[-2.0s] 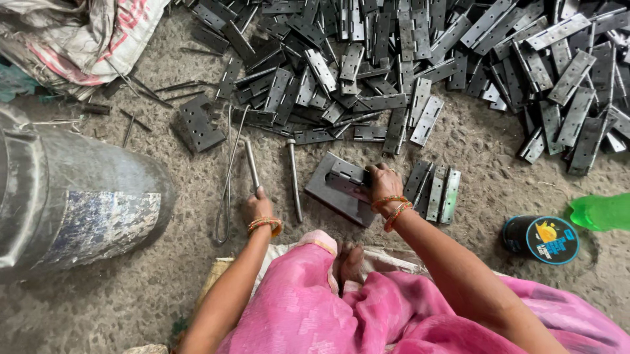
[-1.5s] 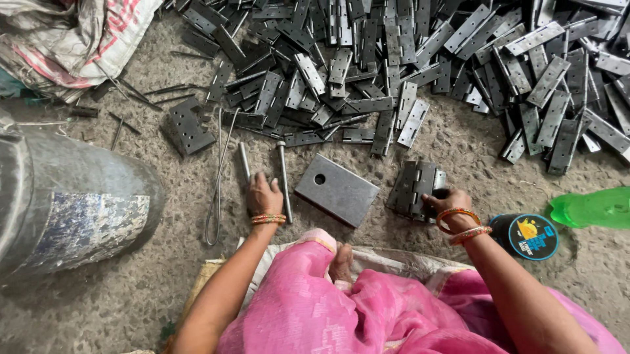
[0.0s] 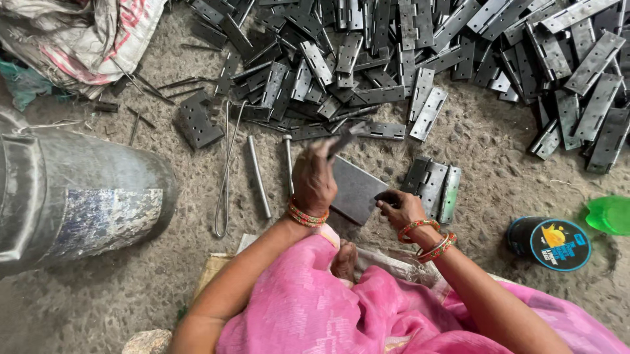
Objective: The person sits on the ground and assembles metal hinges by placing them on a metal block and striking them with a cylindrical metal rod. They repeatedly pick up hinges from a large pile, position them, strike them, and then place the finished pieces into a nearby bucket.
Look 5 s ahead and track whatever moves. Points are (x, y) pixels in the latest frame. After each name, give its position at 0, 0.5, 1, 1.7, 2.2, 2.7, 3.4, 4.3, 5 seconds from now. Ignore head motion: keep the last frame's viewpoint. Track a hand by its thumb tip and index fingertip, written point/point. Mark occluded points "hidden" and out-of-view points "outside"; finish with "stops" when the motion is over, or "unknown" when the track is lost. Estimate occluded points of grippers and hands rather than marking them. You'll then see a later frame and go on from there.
cylindrical metal rod: (259, 177) (259, 177) (259, 177) (256, 166) (253, 166) (322, 149) (337, 172) (270, 169) (262, 192)
steel butt hinge: (344, 141) (364, 183) (380, 187) (374, 168) (357, 168) (356, 171) (353, 170) (433, 188) (432, 186)
left hand: (328, 159)/(330, 141) (349, 196)/(349, 177) (368, 194)/(362, 189) (290, 176)/(277, 173) (271, 170)/(268, 175) (323, 180)/(316, 152) (332, 188)/(328, 166) (265, 180)/(264, 172) (382, 132)/(389, 119)
right hand: (378, 203)/(378, 199) (370, 193)/(370, 189) (389, 186)/(389, 184) (382, 170)/(382, 164) (366, 168)/(363, 155) (364, 168)/(362, 158) (361, 167)/(359, 157) (459, 168)/(464, 163) (462, 170)/(462, 160)

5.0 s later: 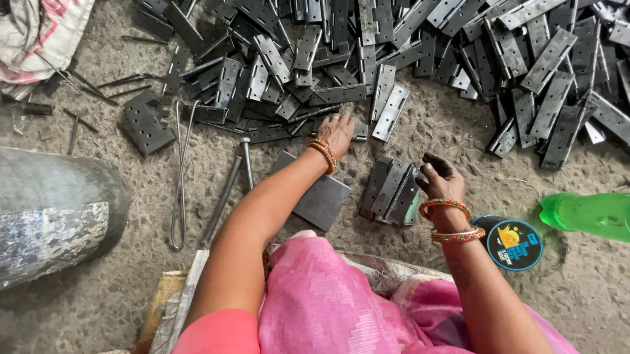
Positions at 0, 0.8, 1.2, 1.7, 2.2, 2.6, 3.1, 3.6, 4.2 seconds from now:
cylindrical metal rod: (222, 201) (222, 201) (222, 201) (222, 201) (222, 201) (222, 201) (238, 183) (226, 150) (287, 163)
steel butt hinge: (345, 130) (322, 133) (305, 175) (355, 179) (347, 187) (352, 182) (338, 145) (317, 157) (314, 168)
left hand: (348, 128)/(355, 114) (302, 143)/(308, 126) (296, 182)/(298, 168) (345, 194)/(339, 180) (344, 197)/(339, 195) (350, 194)/(344, 193) (246, 206)/(231, 191) (240, 162)/(239, 167) (292, 174)/(290, 174)
right hand: (428, 164)/(428, 154) (380, 164)/(380, 156) (341, 200)/(340, 193) (354, 175)/(352, 175) (355, 175)/(350, 174) (365, 173)/(357, 174) (344, 152)/(361, 132) (338, 159)/(343, 142) (338, 166)/(342, 155)

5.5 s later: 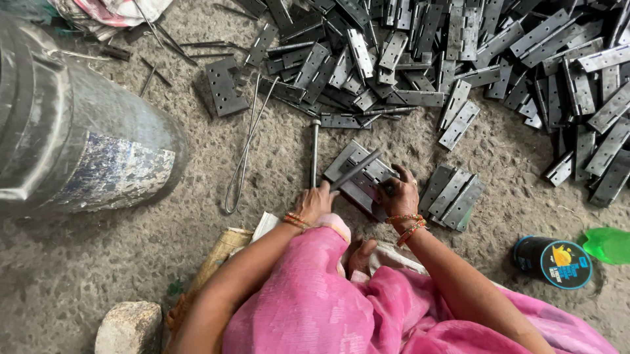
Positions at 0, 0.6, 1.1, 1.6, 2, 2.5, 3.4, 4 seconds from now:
cylindrical metal rod: (352, 172) (352, 164) (346, 181) (335, 148) (392, 135) (340, 74) (369, 160) (284, 150)
steel butt hinge: (366, 174) (385, 173) (388, 170) (382, 161) (377, 171) (378, 171) (386, 174) (460, 198)
left hand: (340, 189)/(327, 187) (333, 190)/(324, 184) (329, 197)/(317, 203) (325, 169)/(316, 178) (355, 175)/(351, 150) (333, 142)/(321, 108) (344, 182)/(340, 170) (264, 169)/(255, 166)
right hand: (378, 187)/(383, 183) (389, 176)/(400, 165) (388, 179)/(402, 173) (379, 161)/(384, 158) (375, 173)/(376, 164) (374, 172)/(378, 166) (370, 176)/(374, 169) (456, 190)/(457, 190)

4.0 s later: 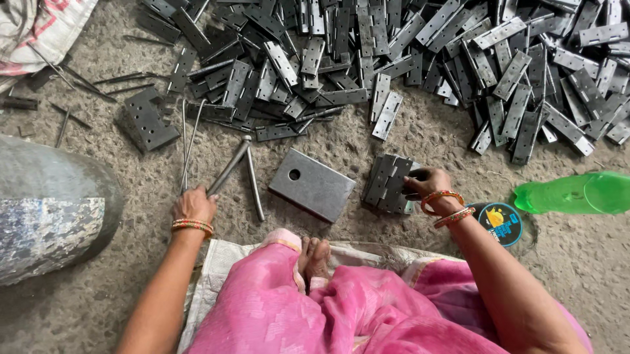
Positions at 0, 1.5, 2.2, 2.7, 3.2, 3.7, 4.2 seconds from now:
cylindrical metal rod: (226, 171) (217, 184) stops
steel butt hinge: (387, 115) (336, 72) (345, 186) (334, 188) (298, 176) (317, 165) (386, 189)
left hand: (215, 193)/(205, 192) (318, 113)/(317, 101) (337, 204)/(322, 197) (322, 191)/(320, 179) (299, 175)/(301, 165) (313, 165)/(308, 156) (370, 160)/(366, 156)
right hand: (402, 175)/(404, 175) (354, 180)/(352, 172) (341, 185)/(338, 187) (340, 187)/(336, 176) (371, 158)/(372, 147) (401, 159)/(401, 150) (402, 196)/(407, 183)

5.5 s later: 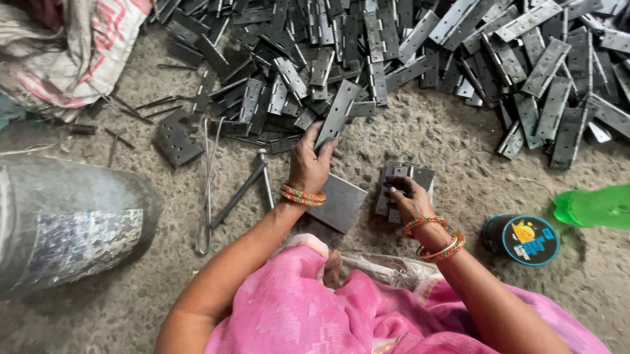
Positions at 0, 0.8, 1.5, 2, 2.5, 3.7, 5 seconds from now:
cylindrical metal rod: (238, 195) (238, 195) (238, 195) (238, 195) (238, 195) (314, 161) (319, 186)
steel butt hinge: (337, 115) (376, 189) (380, 187) (378, 180) (334, 179) (342, 180) (350, 184)
left hand: (331, 144)/(326, 133) (364, 207)/(359, 199) (376, 210)/(363, 176) (288, 190)/(281, 185) (289, 199)/(273, 195) (297, 188)/(295, 179) (301, 211)/(294, 211)
right hand: (392, 189)/(388, 180) (376, 185)/(372, 186) (391, 186)/(385, 195) (377, 184)/(392, 171) (350, 183)/(350, 169) (356, 185)/(363, 181) (358, 177)/(369, 166)

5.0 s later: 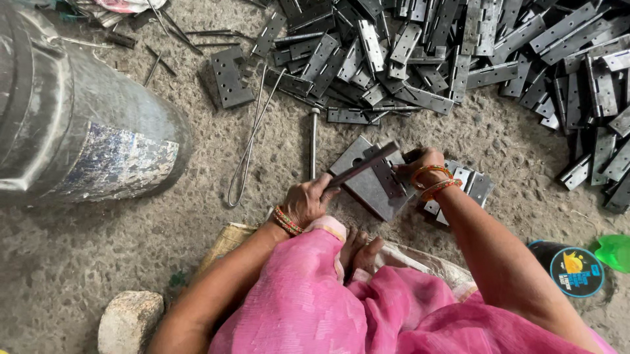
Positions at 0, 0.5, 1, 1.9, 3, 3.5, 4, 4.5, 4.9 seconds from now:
cylindrical metal rod: (360, 167) (359, 169) (340, 168) (383, 126) (287, 131) (260, 152) stops
steel butt hinge: (388, 173) (394, 166) (396, 157) (383, 157) (456, 190) (435, 197) (423, 200) (437, 186) (436, 188)
stack of steel hinges: (459, 195) (459, 195) (459, 195) (459, 195) (459, 195) (451, 197) (447, 202) (450, 192) (448, 194)
left hand: (335, 187)/(325, 185) (338, 188)/(328, 188) (331, 180)/(322, 183) (357, 160)/(355, 148) (296, 146)/(292, 138) (426, 176)/(413, 152) (422, 192)/(407, 167) (428, 174)/(416, 162) (431, 179)/(419, 168)
right hand: (392, 168)/(404, 159) (394, 169)/(411, 164) (391, 158)/(398, 147) (381, 161)/(386, 150) (477, 188)/(478, 181) (444, 198)/(466, 197) (423, 197)/(457, 201) (427, 190)/(461, 201) (428, 189)/(444, 193)

